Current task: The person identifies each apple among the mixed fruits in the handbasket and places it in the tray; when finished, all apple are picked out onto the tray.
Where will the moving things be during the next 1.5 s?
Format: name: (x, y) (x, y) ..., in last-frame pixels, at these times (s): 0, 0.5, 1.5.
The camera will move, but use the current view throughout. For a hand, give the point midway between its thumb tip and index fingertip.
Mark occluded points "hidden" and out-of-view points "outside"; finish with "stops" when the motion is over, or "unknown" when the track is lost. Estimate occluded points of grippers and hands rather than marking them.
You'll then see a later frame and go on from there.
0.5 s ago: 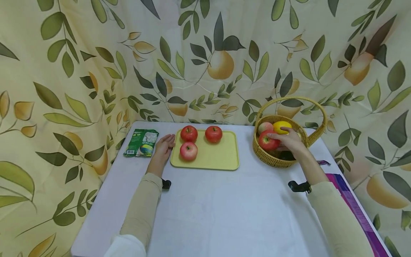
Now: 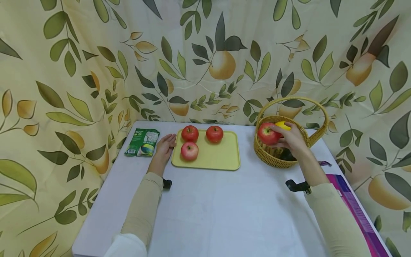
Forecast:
red apple: (268, 133) (251, 136) hidden
right hand: (286, 124) (268, 124) unknown

